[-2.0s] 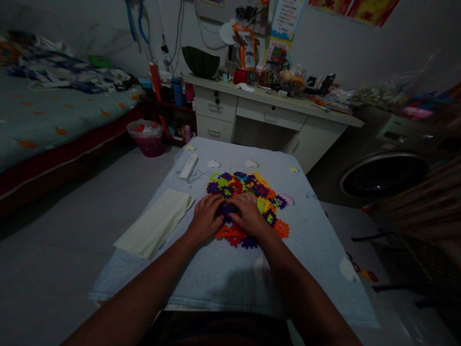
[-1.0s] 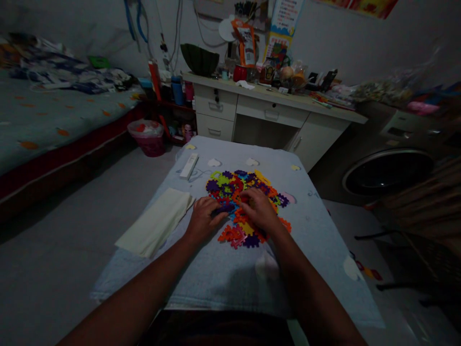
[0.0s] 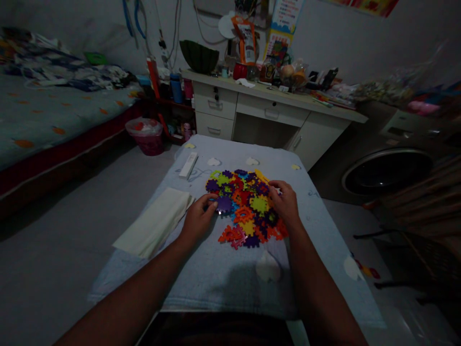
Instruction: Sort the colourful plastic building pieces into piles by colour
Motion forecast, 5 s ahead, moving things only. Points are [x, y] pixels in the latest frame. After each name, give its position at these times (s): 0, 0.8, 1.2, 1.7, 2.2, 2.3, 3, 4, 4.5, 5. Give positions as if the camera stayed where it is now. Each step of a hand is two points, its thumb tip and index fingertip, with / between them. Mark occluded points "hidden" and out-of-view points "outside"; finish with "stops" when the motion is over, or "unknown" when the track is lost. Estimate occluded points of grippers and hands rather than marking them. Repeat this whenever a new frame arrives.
pile of colourful plastic pieces: [245, 207] [245, 206] [243, 206] [242, 203] [244, 196] [243, 196] [243, 201] [243, 204] [244, 208] [246, 208]
left hand: [216, 203]/[217, 198] [230, 224]/[221, 195] [232, 252]/[230, 204] [237, 236]/[227, 199] [244, 226]/[237, 192] [244, 224]/[236, 189] [224, 183]/[223, 178] [222, 176]/[222, 175] unknown
right hand: [271, 188]/[267, 185] [272, 190]/[269, 187] [261, 192]/[255, 189] [257, 252]/[263, 205] [262, 208]/[263, 195] [262, 203]/[262, 193] [259, 183]/[256, 181] [240, 174]/[238, 178] [250, 173]/[247, 175] [269, 176]/[263, 175]

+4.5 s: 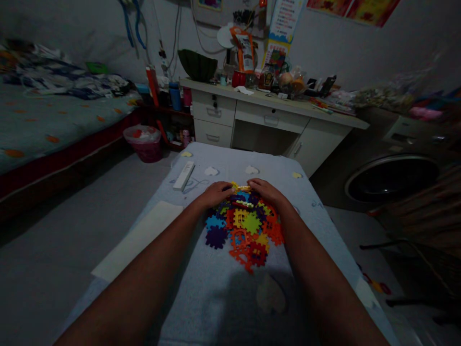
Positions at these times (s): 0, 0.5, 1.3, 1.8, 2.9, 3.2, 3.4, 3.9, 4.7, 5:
right hand: [249, 184]/[246, 185] [269, 188]/[263, 187] [265, 229]/[268, 198] [249, 258]/[259, 211] [266, 196]/[257, 185] [263, 195]/[255, 187] [261, 192]/[256, 189] [287, 179]/[286, 178] [285, 185]/[282, 179] [284, 185]/[280, 178]

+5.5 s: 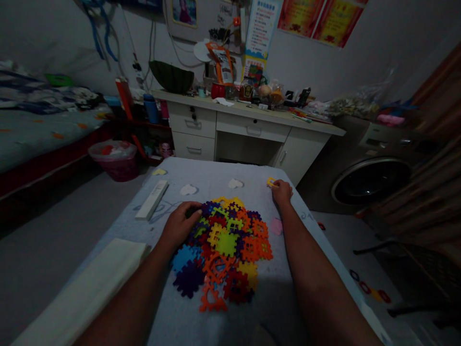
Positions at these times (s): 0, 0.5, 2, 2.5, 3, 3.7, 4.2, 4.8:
yellow toothed piece: hidden hidden [273, 173] [270, 182] stops
yellow gear piece: hidden hidden hidden hidden [226, 202] [232, 199] [276, 179] [274, 183]
left hand: [202, 211]/[201, 207] [201, 211]/[201, 207] [200, 210]/[200, 206] [199, 208]/[199, 205] [192, 203]/[195, 200] [196, 205]/[196, 202] stops
right hand: [274, 187]/[274, 184] [275, 187]/[273, 184] [273, 176]/[275, 175] [276, 188]/[272, 186] [237, 196]/[232, 195] [237, 194]/[233, 193] [281, 180]/[281, 179] [278, 190]/[274, 187]

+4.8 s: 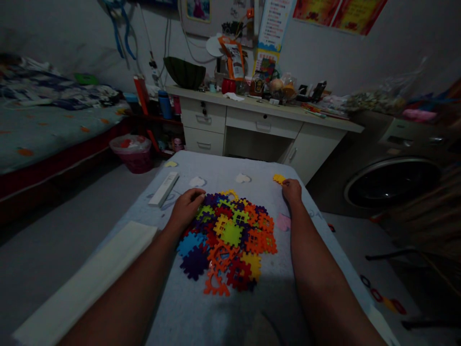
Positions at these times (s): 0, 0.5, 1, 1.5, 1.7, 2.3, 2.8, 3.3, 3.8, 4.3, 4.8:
yellow open frame piece: [230, 194] [230, 194] [229, 194] [235, 191] [251, 176] [281, 179] stops
purple square window piece: hidden hidden hidden hidden hidden hidden [222, 199] [222, 199] [236, 180] [237, 174] [236, 173]
right hand: [286, 186]/[281, 184] [249, 181]/[246, 182] [237, 193]/[232, 192] [240, 187]/[238, 185] [258, 177]/[257, 175] [287, 186]/[285, 183] [258, 179]/[256, 181] [226, 201]/[220, 197] [241, 182]/[245, 177] [243, 176]/[245, 172] [243, 186]/[237, 182]

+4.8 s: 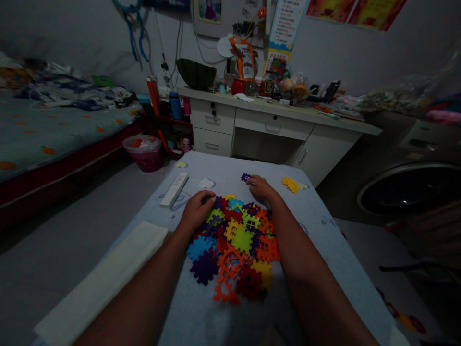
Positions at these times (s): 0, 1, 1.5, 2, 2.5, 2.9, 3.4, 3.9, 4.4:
small purple gear piece: hidden [253, 208] [254, 191] [255, 181] stops
purple ring gear piece: hidden hidden hidden hidden hidden [252, 210] [252, 208] [261, 178] [258, 179]
right hand: [252, 189]/[245, 184] [256, 207]/[252, 207] [257, 188]/[257, 186] [262, 185]/[258, 180] [256, 193]/[254, 192] [252, 209]/[250, 209] [253, 204]/[249, 200] [264, 179]/[269, 177] [261, 185]/[263, 180]

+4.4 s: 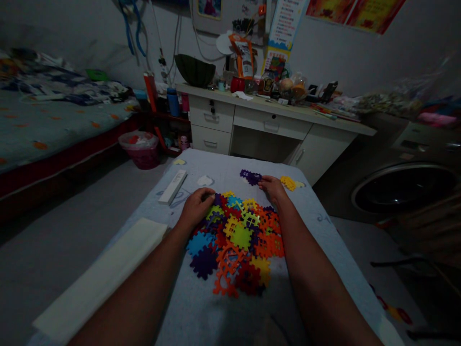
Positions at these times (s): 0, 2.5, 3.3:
yellow cut-out piece: [250, 205] hidden [284, 181]

